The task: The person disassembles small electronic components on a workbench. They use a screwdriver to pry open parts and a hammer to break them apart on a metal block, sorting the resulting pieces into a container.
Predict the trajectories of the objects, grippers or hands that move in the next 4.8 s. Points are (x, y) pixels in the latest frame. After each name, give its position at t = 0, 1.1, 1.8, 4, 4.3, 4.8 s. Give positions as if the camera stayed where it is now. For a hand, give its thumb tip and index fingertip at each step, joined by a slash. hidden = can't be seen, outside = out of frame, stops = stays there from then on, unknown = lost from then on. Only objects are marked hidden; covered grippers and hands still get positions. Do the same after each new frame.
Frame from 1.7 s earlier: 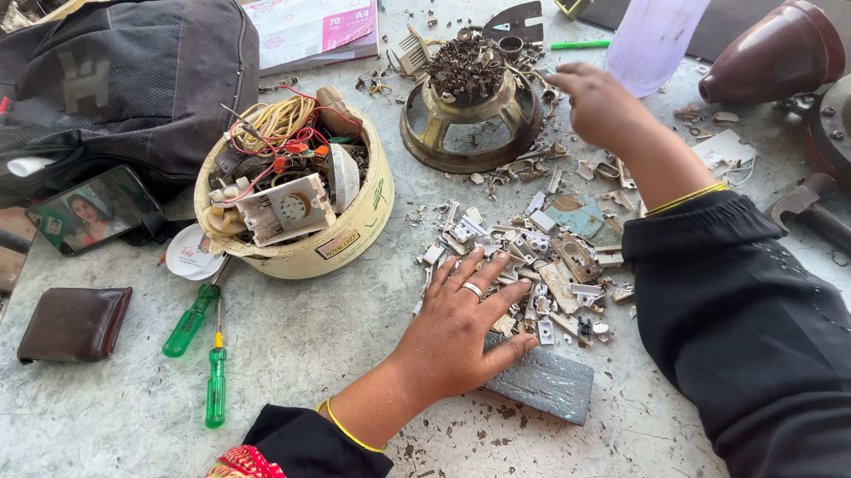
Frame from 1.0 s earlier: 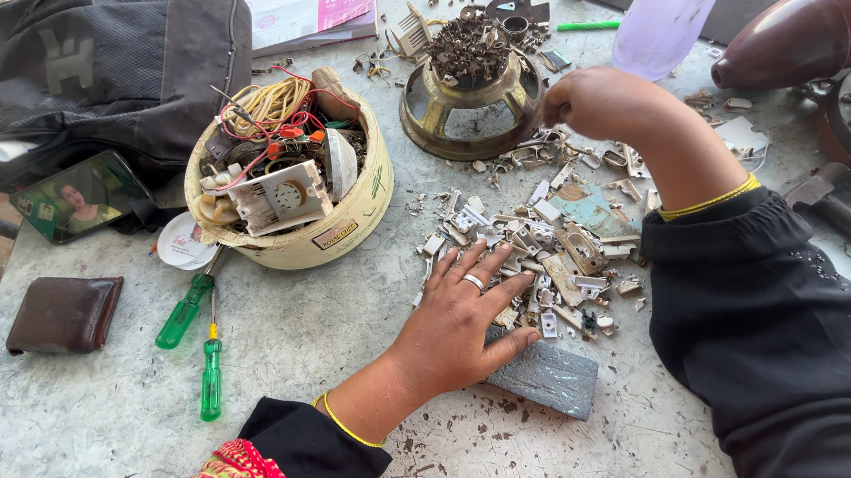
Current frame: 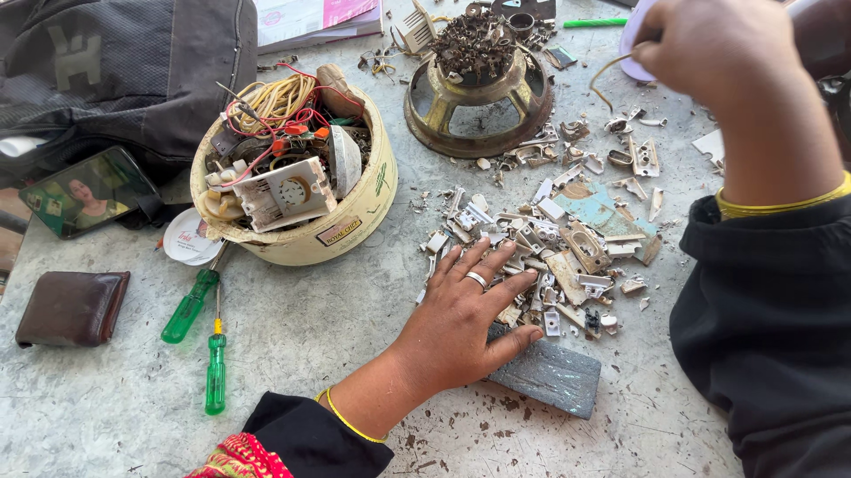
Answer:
green screwdriver with yellow collar: (217, 347) (217, 347) (217, 347) (308, 352) (512, 369) (596, 346)
left hand: (538, 336)/(532, 276) (537, 341)/(531, 279) (533, 338)/(525, 273) (337, 347)/(330, 326) (479, 376)/(478, 344) (430, 308)/(443, 280)
right hand: (633, 58)/(641, 41) (632, 73)/(621, 64) (619, 156)/(617, 147) (531, 387)/(508, 349) (555, 395)/(515, 353) (571, 360)/(547, 304)

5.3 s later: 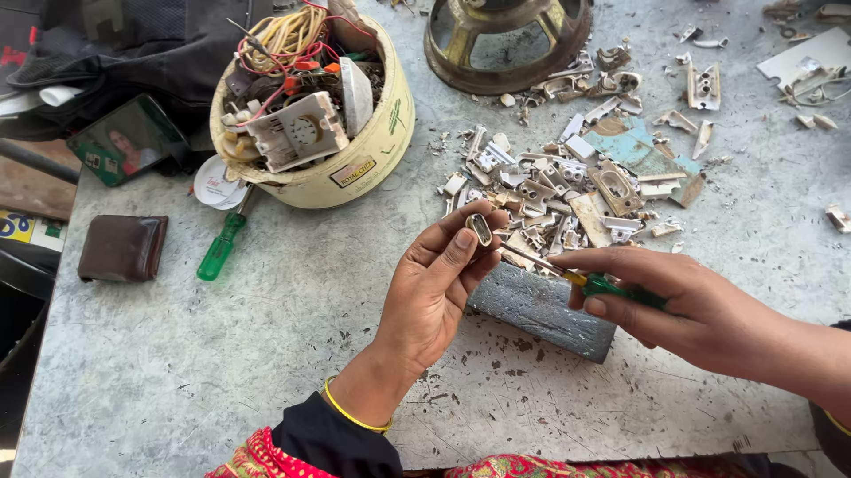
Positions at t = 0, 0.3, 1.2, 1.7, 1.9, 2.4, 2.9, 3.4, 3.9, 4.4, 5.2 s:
green screwdriver with yellow collar: (596, 284) (596, 287) (614, 279) (626, 273) (616, 273) (623, 273) (610, 286) (603, 298) (609, 306) (606, 269) (617, 342)
small oval switch part: (479, 230) (487, 240) (500, 244) (499, 243) (501, 243) (501, 247) (500, 244) (500, 246) (502, 250) (499, 246) (566, 304)
left hand: (466, 236)/(485, 210) (474, 245)/(493, 219) (495, 256)/(508, 231) (494, 256)/(505, 230) (496, 258)/(507, 230) (485, 253)/(504, 228) (484, 252)/(501, 223) (488, 256)/(501, 226) (493, 265)/(507, 237) (495, 264)/(504, 233) (546, 311)/(566, 284)
right hand: (588, 306)/(549, 257) (589, 311)/(551, 267) (608, 303)/(551, 260) (599, 289)/(560, 250) (601, 295)/(571, 247) (614, 281)/(582, 228) (594, 309)/(572, 265) (609, 291)/(573, 272) (609, 282)/(572, 280) (605, 291)/(577, 251) (610, 344)/(589, 307)

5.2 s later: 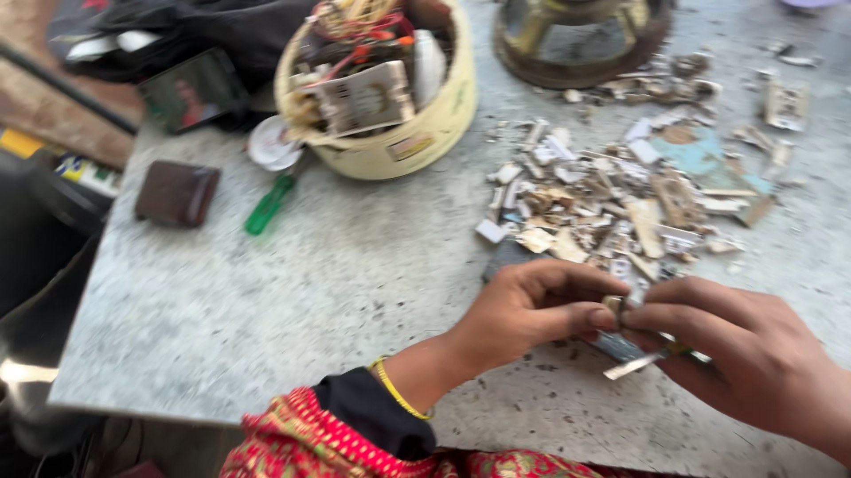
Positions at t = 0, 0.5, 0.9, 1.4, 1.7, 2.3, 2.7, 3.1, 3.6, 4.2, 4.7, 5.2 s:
green screwdriver with yellow collar: (675, 351) (669, 367) (669, 357) (672, 365) (680, 352) (676, 359) (674, 353) (671, 325) (711, 76) outside (517, 4) (639, 231)
small oval switch part: (613, 309) (620, 318) (616, 313) (619, 317) (616, 311) (614, 315) (612, 310) (598, 287) (545, 226) (542, 230) (492, 191) (509, 201)
left hand: (594, 312)/(617, 288) (598, 318)/(621, 306) (595, 316)/(618, 302) (598, 319)/(618, 309) (594, 315)/(616, 301) (593, 319)/(617, 301) (589, 308)/(613, 292) (578, 285)/(605, 271) (526, 230)/(547, 211) (524, 230)/(545, 213) (476, 198)/(494, 179) (486, 203)/(520, 178)
right hand: (654, 356)/(637, 315) (651, 380)/(629, 333) (643, 370)/(628, 330) (641, 378)/(619, 331) (654, 366)/(627, 318) (639, 367)/(621, 325) (644, 366)/(624, 321) (640, 334)/(626, 292) (666, 84)/(676, 81) outside (472, 18)/(479, 9) (609, 253)/(583, 188)

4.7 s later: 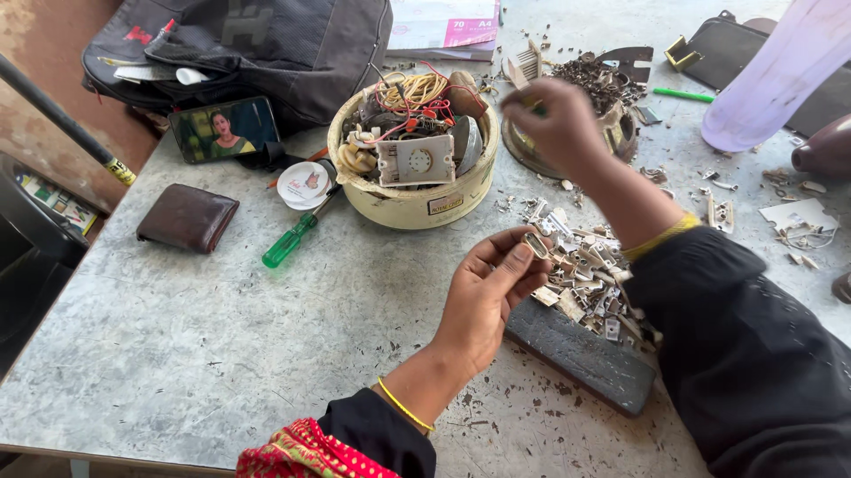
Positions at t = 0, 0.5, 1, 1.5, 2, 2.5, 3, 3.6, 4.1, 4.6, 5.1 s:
green screwdriver with yellow collar: (545, 112) (655, 288) (672, 304) (674, 311) (673, 318) (666, 329) (669, 341) (681, 324) (666, 320) (682, 324) (659, 331)
small oval switch part: (535, 246) (551, 255) (568, 285) (570, 288) (568, 296) (564, 301) (572, 318) (581, 301) (558, 273) (572, 284) (586, 289)
left hand: (524, 249)/(534, 237) (534, 254)/(559, 238) (554, 284)/(570, 266) (559, 291)/(573, 271) (561, 299)/(571, 276) (557, 300)/(568, 283) (566, 313)/(579, 302) (575, 303)/(587, 289) (556, 278)/(559, 259) (576, 306)/(576, 274) (586, 305)/(594, 277)
right hand: (510, 114)/(513, 109) (628, 305)/(610, 251) (649, 326)/(597, 283) (635, 335)/(608, 294) (627, 344)/(606, 300) (632, 361)/(599, 310) (644, 362)/(597, 334) (637, 351)/(601, 309) (635, 349)/(596, 292) (631, 349)/(611, 293) (628, 341)/(598, 304)

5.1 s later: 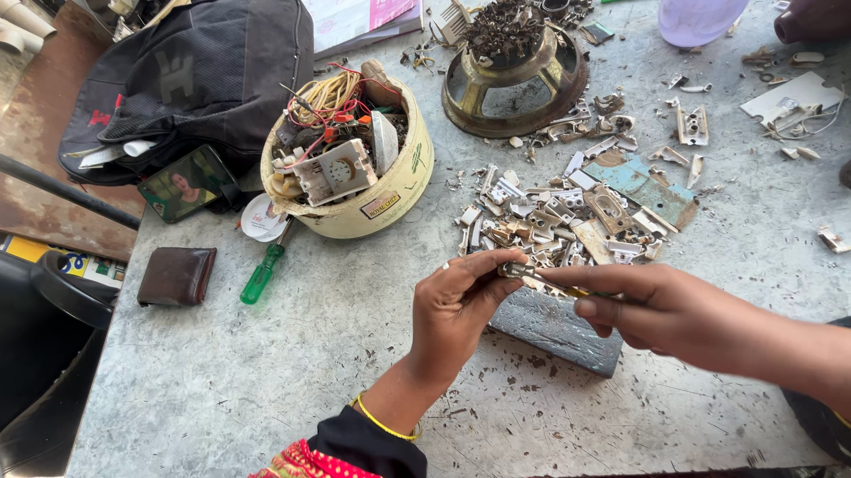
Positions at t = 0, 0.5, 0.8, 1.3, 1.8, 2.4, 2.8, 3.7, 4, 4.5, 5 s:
green screwdriver with yellow collar: (593, 297) (605, 282) (599, 242) (449, 94) (602, 187) (649, 212) (683, 156) (684, 166) stops
dark grey metal block: (553, 329) (553, 329) (553, 329) (553, 329) (553, 329) (553, 329) (553, 329) (553, 329) (553, 329) (551, 316) (547, 299)
small oval switch part: (512, 270) (525, 279) (539, 299) (468, 244) (449, 221) hidden hidden hidden hidden hidden hidden
light blue broken plate: (638, 183) (638, 183) (638, 183) hidden hidden (600, 178) (603, 181) (579, 177) (552, 197) stops
left hand: (516, 286)/(516, 256) (518, 290)/(533, 268) (533, 307)/(551, 280) (455, 241)/(476, 225) (451, 234)/(451, 208) (473, 250)/(467, 216) (527, 306)/(526, 267) (542, 336)/(536, 289) (546, 354)/(547, 286) (556, 349)/(547, 278) (554, 334)/(533, 249)
right hand: (579, 308)/(549, 273) (574, 303)/(563, 267) (574, 252)/(568, 254) (423, 115)/(438, 99) (589, 209)/(578, 172) (633, 213)/(620, 188) (679, 161)/(666, 143) (587, 228)/(575, 214) (629, 174)/(617, 164) (615, 184)/(606, 171) (595, 282)/(573, 262)

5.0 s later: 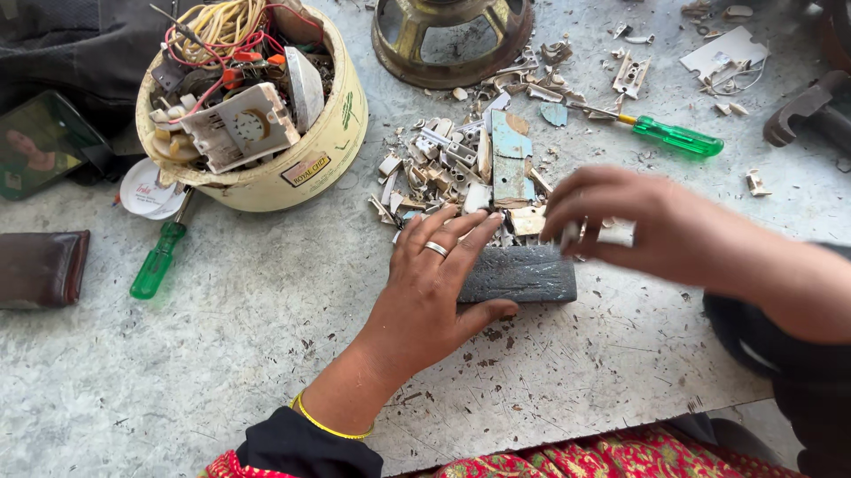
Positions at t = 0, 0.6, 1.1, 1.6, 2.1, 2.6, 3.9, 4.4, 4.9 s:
claw hammer: (830, 126) hidden hidden hidden hidden (616, 216) (541, 294) (609, 226) (569, 234)
small white switch piece with metal terminal: (572, 236) (518, 266) (516, 287) (502, 279) (497, 272) (501, 277) hidden (490, 270) (490, 270)
left hand: (517, 314)/(494, 220) (508, 295)/(514, 253) (512, 305)/(506, 277) (504, 295)/(499, 269) (501, 293)/(486, 265) (499, 298)/(493, 274) (501, 304)/(498, 254) (506, 326)/(462, 195) (517, 318)/(490, 206)
right hand: (559, 256)/(536, 234) (639, 154)/(646, 120) unknown

